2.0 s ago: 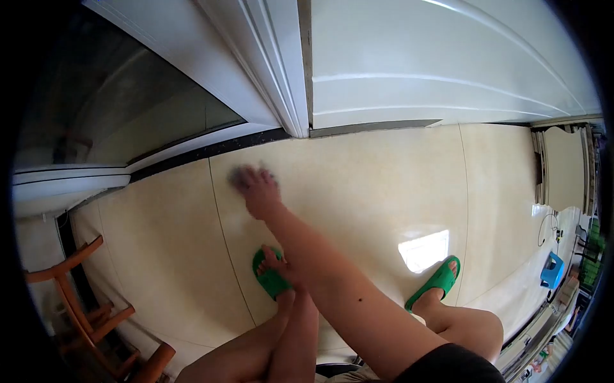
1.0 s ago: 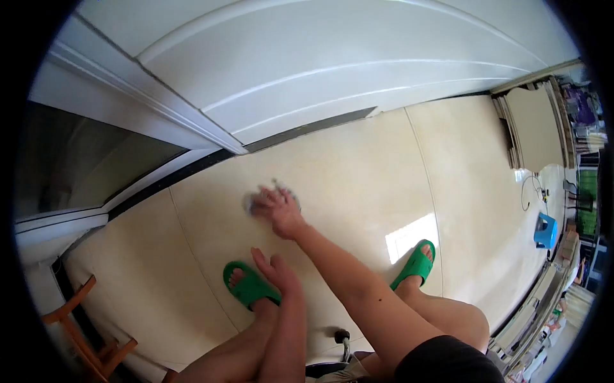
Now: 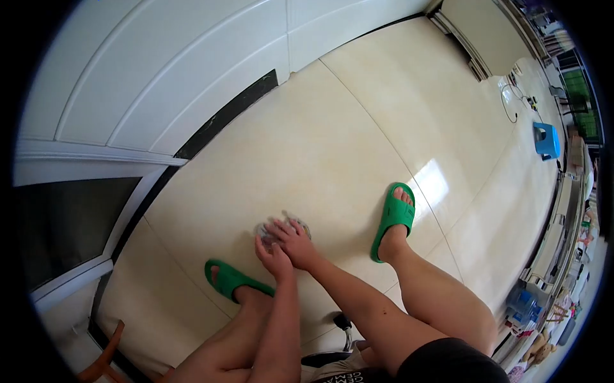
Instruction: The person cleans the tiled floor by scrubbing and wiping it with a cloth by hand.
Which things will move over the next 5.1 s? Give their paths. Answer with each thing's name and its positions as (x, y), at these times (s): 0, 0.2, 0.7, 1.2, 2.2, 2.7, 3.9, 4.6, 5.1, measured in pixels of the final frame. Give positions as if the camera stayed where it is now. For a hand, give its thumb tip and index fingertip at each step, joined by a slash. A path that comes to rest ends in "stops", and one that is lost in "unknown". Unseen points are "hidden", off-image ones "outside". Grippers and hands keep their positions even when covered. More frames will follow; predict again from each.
small gray cloth: (281, 230) (323, 212) (326, 174) (353, 138) (347, 88) (266, 170) (321, 245) (316, 250) (313, 268)
left hand: (274, 244)/(258, 236) (281, 245)/(266, 234) (300, 241)/(281, 229) (306, 242)/(283, 229) (306, 238)/(284, 229) (307, 237)/(284, 230) (332, 256)/(314, 229) (308, 257)/(305, 255) (311, 262)/(312, 253)
right hand: (281, 248)/(268, 237) (320, 227)/(309, 216) (323, 189)/(315, 173) (352, 153)/(343, 136) (341, 105)/(338, 82) (265, 185)/(251, 182) (330, 255)/(321, 244) (329, 252)/(330, 234) (312, 271)/(309, 252)

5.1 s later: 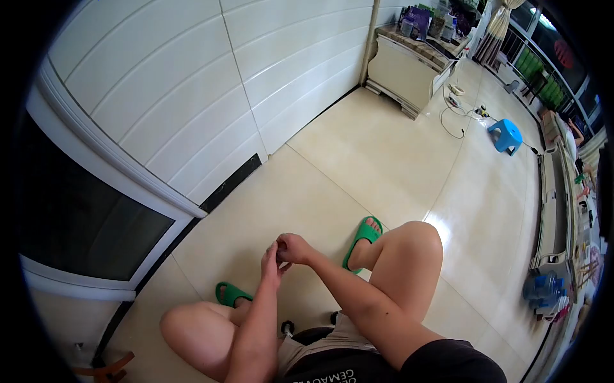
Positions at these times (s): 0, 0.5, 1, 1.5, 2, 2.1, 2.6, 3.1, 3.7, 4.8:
small gray cloth: (280, 253) (280, 243) (293, 234) (331, 222) (375, 211) (381, 210) (405, 187) (379, 199) (360, 181) (413, 167)
left hand: (277, 245)/(280, 245) (266, 241)/(274, 237) (278, 245)/(286, 245) (320, 231)/(324, 231) (368, 213)/(370, 219) (373, 213)/(374, 219) (371, 199)/(371, 203) (358, 205)/(356, 206) (353, 194)/(350, 191) (360, 175)/(356, 166)
right hand: (279, 252)/(277, 244) (275, 240)/(276, 240) (290, 233)/(294, 224) (328, 219)/(335, 213) (373, 211)/(381, 207) (380, 208)/(388, 205) (399, 189)/(409, 185) (377, 208)/(375, 195) (360, 189)/(356, 178) (408, 173)/(411, 163)

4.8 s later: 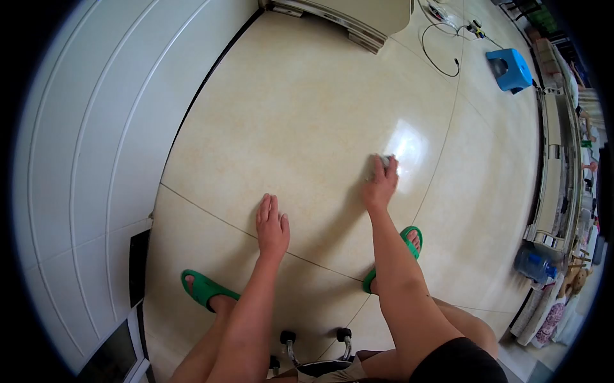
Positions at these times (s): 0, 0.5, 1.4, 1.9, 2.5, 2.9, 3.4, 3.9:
small gray cloth: (382, 166) (314, 213) (272, 189) (328, 124) (259, 208) (303, 265) (298, 254) (206, 162)
left hand: (282, 215)/(273, 197) (281, 216)/(275, 199) (280, 222)/(272, 199) (275, 221)/(264, 200) (277, 227)/(255, 212) (312, 280)/(300, 266) (306, 269)/(310, 250) (220, 174)/(205, 154)
right hand: (373, 178)/(377, 157) (314, 226)/(304, 214) (280, 199)/(271, 182) (331, 136)/(333, 110) (267, 221)/(262, 207) (309, 278)/(305, 264) (340, 266)/(348, 246) (334, 261)/(346, 244)

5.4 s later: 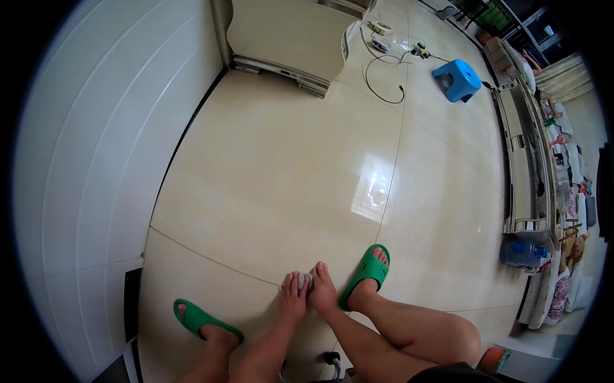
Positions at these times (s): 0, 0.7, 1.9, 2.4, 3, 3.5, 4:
small gray cloth: (301, 282) (266, 302) (316, 295) (297, 278) (333, 238) (299, 257) (259, 287)
left hand: (304, 294)/(308, 279) (266, 296)/(261, 292) (265, 319)/(274, 315) (258, 313)/(262, 310) (261, 307)/(266, 303) (265, 306)/(266, 301) (258, 307)/(257, 301)
right hand: (314, 282)/(315, 269) (275, 300)/(274, 291) (314, 291)/(322, 280) (293, 285)/(291, 277) (329, 243)/(327, 232) (301, 270)/(293, 258) (271, 300)/(256, 292)

